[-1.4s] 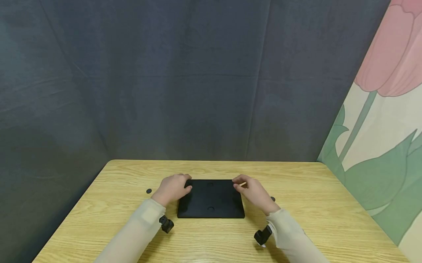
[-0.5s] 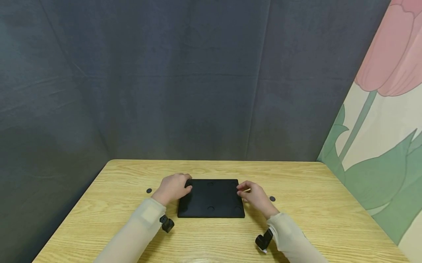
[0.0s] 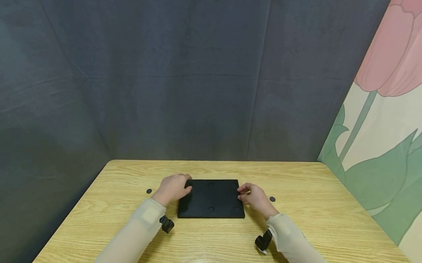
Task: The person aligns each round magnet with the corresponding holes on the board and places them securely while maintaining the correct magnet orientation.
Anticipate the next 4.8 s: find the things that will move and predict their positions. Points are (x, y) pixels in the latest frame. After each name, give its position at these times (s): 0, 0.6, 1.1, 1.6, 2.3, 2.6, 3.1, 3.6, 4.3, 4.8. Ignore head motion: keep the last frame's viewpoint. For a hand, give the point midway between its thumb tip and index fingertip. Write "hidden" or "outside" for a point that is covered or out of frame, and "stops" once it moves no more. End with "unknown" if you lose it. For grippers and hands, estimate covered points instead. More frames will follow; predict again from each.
left hand: (197, 183) (196, 184) (194, 180) (177, 167) (151, 173) (151, 178) (153, 184) (155, 189) (153, 192) (153, 192)

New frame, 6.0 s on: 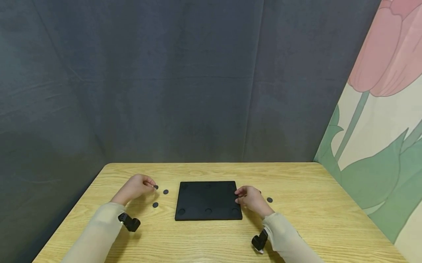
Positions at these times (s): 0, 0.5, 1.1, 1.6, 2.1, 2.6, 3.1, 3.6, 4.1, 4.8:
round dark gray magnet: (156, 187) (173, 188) (182, 200) (182, 210) stops
left hand: (160, 189) (177, 190) (186, 202) (187, 211) stops

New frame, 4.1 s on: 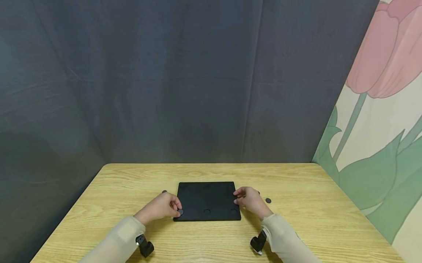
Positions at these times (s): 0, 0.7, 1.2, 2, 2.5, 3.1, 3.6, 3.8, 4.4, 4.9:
left hand: (185, 213) (185, 213) (185, 213) (182, 195) (171, 184) (161, 187) (160, 196) (160, 201) (159, 205) (159, 206)

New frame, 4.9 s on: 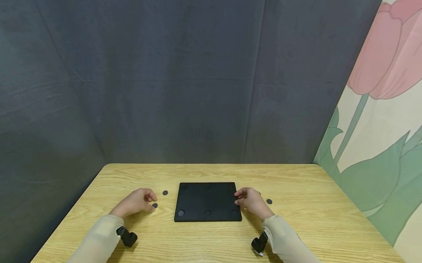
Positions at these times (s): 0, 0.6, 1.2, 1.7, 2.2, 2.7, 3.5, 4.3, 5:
round dark gray magnet: (155, 205) (155, 205) (155, 205) (155, 205) (156, 203) (165, 192) (180, 182) (183, 186) (184, 186)
left hand: (159, 206) (159, 208) (159, 207) (160, 207) (160, 206) (169, 195) (185, 184) (189, 188) (190, 188)

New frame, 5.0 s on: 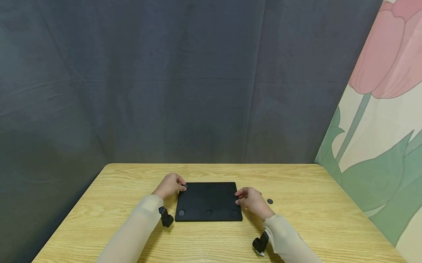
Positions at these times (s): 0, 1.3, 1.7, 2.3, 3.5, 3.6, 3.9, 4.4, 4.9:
left hand: (191, 188) (190, 188) (190, 188) (190, 188) (188, 185) (187, 183) (181, 181) (173, 183) (171, 191)

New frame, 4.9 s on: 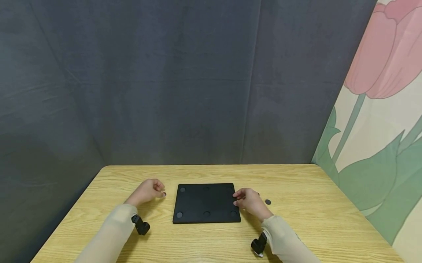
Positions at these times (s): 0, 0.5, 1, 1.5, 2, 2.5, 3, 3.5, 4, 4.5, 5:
round dark gray magnet: (164, 194) (164, 194) (164, 194) (164, 194) (163, 195) (164, 194) (164, 194) (165, 193) (171, 189) (184, 189) (198, 196)

